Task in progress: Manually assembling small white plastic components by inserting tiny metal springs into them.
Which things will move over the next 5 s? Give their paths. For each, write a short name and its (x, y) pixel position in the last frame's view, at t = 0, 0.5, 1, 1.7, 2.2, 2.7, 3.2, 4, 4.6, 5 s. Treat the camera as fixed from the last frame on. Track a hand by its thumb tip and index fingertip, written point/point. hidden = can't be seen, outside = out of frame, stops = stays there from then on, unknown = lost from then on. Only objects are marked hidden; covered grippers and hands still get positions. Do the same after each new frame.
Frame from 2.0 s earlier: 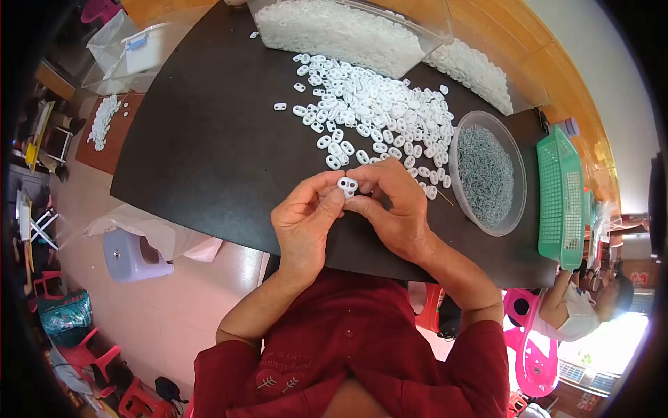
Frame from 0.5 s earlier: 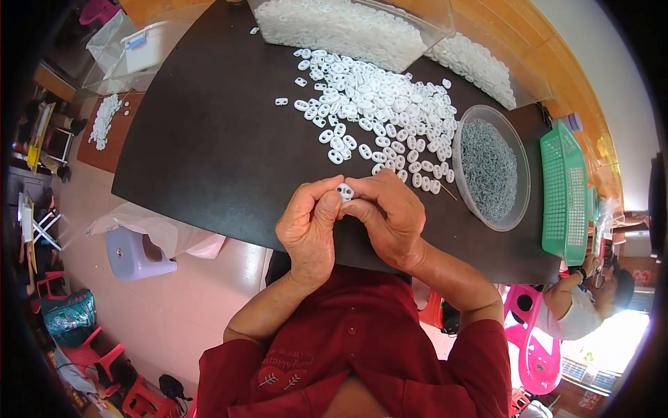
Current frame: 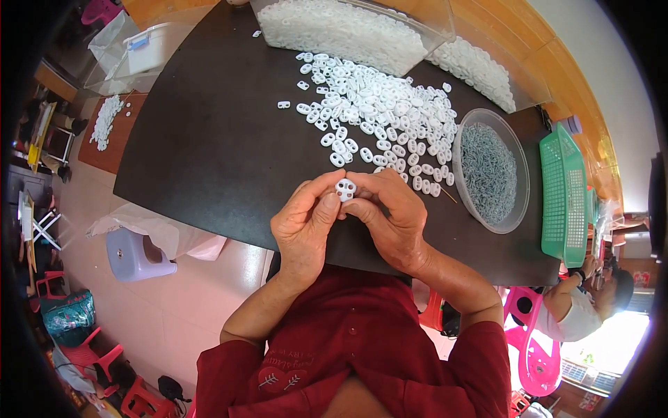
white two-hole plastic cord lock: (345, 189) (342, 195) (340, 198) (336, 192) (335, 196) (332, 204) (334, 207) (349, 194) hidden hidden
left hand: (336, 196)/(340, 175) (334, 202)/(336, 178) (330, 202)/(333, 186) (328, 198)/(331, 178) (323, 200)/(328, 184) (322, 207)/(326, 191) (322, 210)/(328, 197) (338, 199)/(338, 174) (311, 175)/(309, 157) (321, 154)/(340, 138)
right hand: (348, 208)/(350, 180) (346, 210)/(348, 184) (342, 208)/(345, 185) (340, 205)/(341, 182) (336, 207)/(342, 182) (334, 214)/(339, 190) (335, 215)/(341, 194) (356, 201)/(358, 187) (532, 45)/(534, 36) (422, 125)/(420, 117)

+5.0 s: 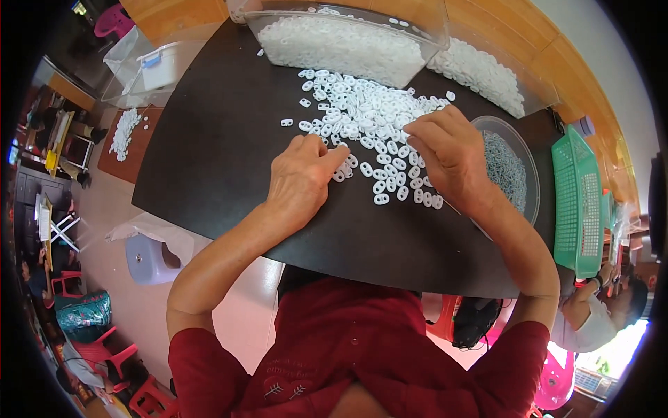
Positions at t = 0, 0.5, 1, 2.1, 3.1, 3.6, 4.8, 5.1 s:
small white plastic insert: hidden hidden hidden hidden (356, 212) (375, 222) (378, 225) (378, 217)
tiny metal spring: hidden hidden hidden hidden hidden hidden (470, 178) (404, 211)
left hand: (323, 169)/(340, 153) (327, 177)/(329, 172) (309, 174)/(317, 166) (314, 183)/(316, 177) (355, 213)/(355, 202) (378, 226)/(373, 213) (379, 225)/(377, 221) (377, 219)/(377, 212)
right hand: (418, 137)/(415, 130) (381, 169)/(376, 162) (354, 178)/(347, 172) (356, 170)/(359, 168) (366, 207)/(360, 205) (467, 179)/(470, 172) (469, 182)/(473, 182) (413, 217)/(413, 208)

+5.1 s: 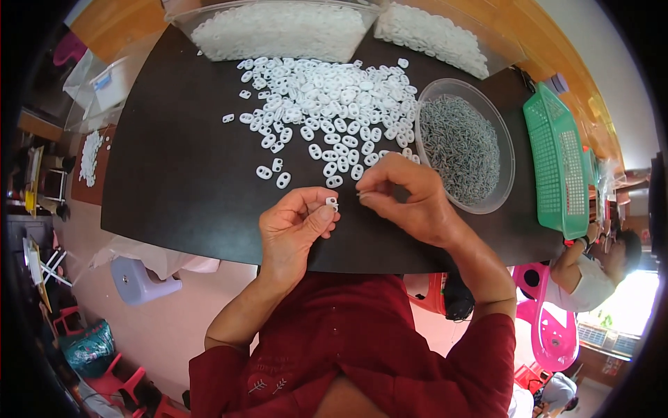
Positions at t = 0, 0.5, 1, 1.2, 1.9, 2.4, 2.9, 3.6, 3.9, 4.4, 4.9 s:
small white plastic insert: (332, 203) (323, 206) (324, 207) (323, 207) (312, 196) (309, 199) (255, 195) (264, 193) (269, 192) (282, 187) (286, 188)
white oval two-hole plastic housing: (283, 180) (283, 180) (283, 180) (283, 180) (283, 180) (283, 180) (283, 180) (295, 178) (301, 177) (303, 190) (304, 185)
tiny metal spring: (359, 193) (332, 206) (331, 208) (330, 209) (319, 196) (316, 200) (262, 191) (272, 191) (277, 190) (290, 185) (294, 186)
left hand: (330, 206)/(331, 198) (323, 207)/(326, 204) (324, 209)/(326, 207) (324, 208)/(326, 206) (310, 198)/(314, 193) (308, 201)/(313, 194) (246, 195)/(254, 191) unknown
right hand: (370, 198)/(368, 189) (339, 210)/(338, 202) (339, 213)/(337, 204) (337, 213)/(336, 202) (327, 196)/(325, 186) (322, 197)/(321, 195) (302, 182)/(293, 166) (306, 187)/(289, 174) (305, 171)/(309, 165) (312, 185)/(312, 175) (316, 184)/(317, 174)

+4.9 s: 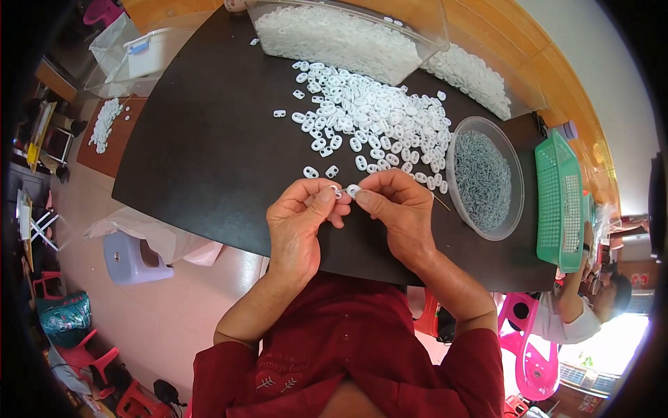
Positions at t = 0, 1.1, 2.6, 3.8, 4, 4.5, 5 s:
small white plastic insert: (336, 191) (344, 202) (346, 202) (351, 207) stops
left hand: (328, 188)/(336, 188) (341, 200)/(340, 198) (346, 205)/(347, 186) (341, 201)/(346, 187) (341, 202)/(346, 189) (342, 202)/(346, 191) (343, 209)/(347, 188)

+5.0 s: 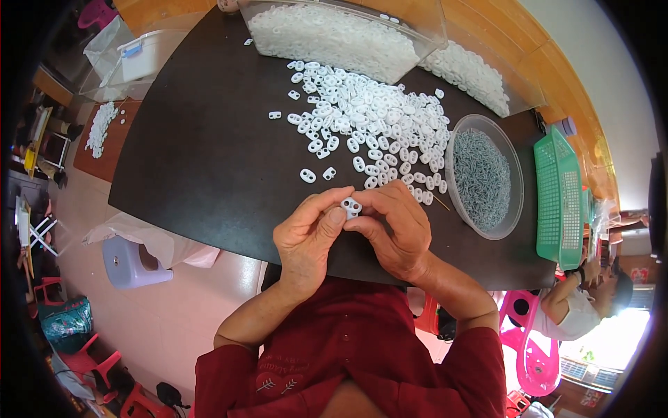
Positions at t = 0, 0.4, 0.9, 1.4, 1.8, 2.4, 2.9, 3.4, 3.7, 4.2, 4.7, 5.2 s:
small white plastic insert: (351, 213) (350, 221) (350, 221) (347, 218) (347, 218) (347, 226) (346, 224) (347, 228) (344, 224) hidden hidden hidden
white oval two-hole plastic housing: (352, 205) (351, 212) (350, 216) (347, 211) (347, 212) (347, 221) (346, 219) (347, 225) (344, 219) (432, 152) (510, 36) hidden
small white plastic insert: (329, 173) (329, 173) (329, 173) (329, 173) (329, 173) (329, 173) (329, 173) (329, 173) (329, 173) (329, 173) (345, 186) (363, 199)
left hand: (342, 212)/(346, 191) (338, 215)/(346, 197) (336, 218)/(346, 205) (336, 215)/(341, 195) (340, 222)/(341, 197) (340, 227)/(342, 209) (333, 224)/(340, 207) (337, 227)/(340, 211) (330, 226)/(336, 205) (329, 198)/(326, 183) (329, 184)/(332, 181) (358, 193)/(353, 167)
right hand: (348, 223)/(358, 197) (342, 232)/(357, 203) (343, 234)/(355, 206) (344, 229)/(355, 202) (346, 225)/(355, 202) (344, 230)/(355, 210) (343, 226)/(351, 207) (346, 227)/(352, 211) (341, 227)/(351, 208) (435, 158)/(439, 150) (510, 36)/(511, 34) (398, 179)/(397, 169)

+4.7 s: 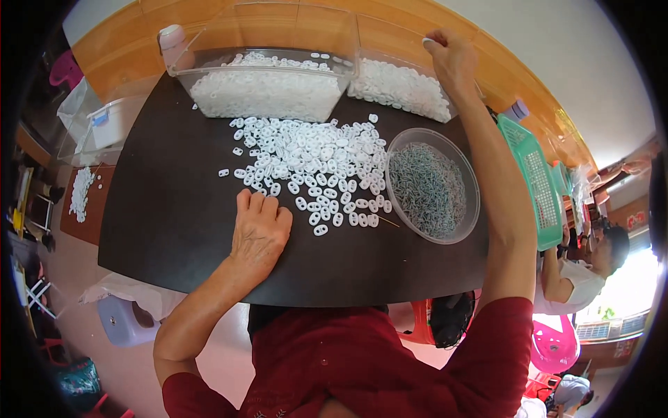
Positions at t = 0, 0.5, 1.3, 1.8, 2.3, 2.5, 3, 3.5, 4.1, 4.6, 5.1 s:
small white plastic insert: (288, 224) (305, 233) (318, 256) (323, 267) (321, 267) (320, 267) (317, 265) (313, 254) (304, 257) (304, 258) (296, 251)
tiny metal spring: hidden hidden hidden hidden hidden hidden hidden (355, 237) (315, 258) (312, 254) (304, 247)
left hand: (280, 225)/(281, 222) (301, 229)/(292, 207) (316, 250)/(315, 237) (319, 256)/(316, 264) (316, 258)/(317, 260) (315, 259)/(317, 260) (312, 255)/(313, 258) (313, 255)/(316, 247) (311, 258)/(312, 252) (309, 259)/(308, 257) (302, 254)/(301, 246)
right hand: (426, 42)/(429, 39) (332, 210)/(329, 201) (327, 252)/(327, 247) (406, 197)/(406, 194) (404, 196)/(406, 198) (403, 195)/(406, 196) (413, 189)/(413, 187) (366, 236)/(362, 224) (323, 259)/(316, 246) (317, 258)/(313, 245) (309, 247)/(304, 235)

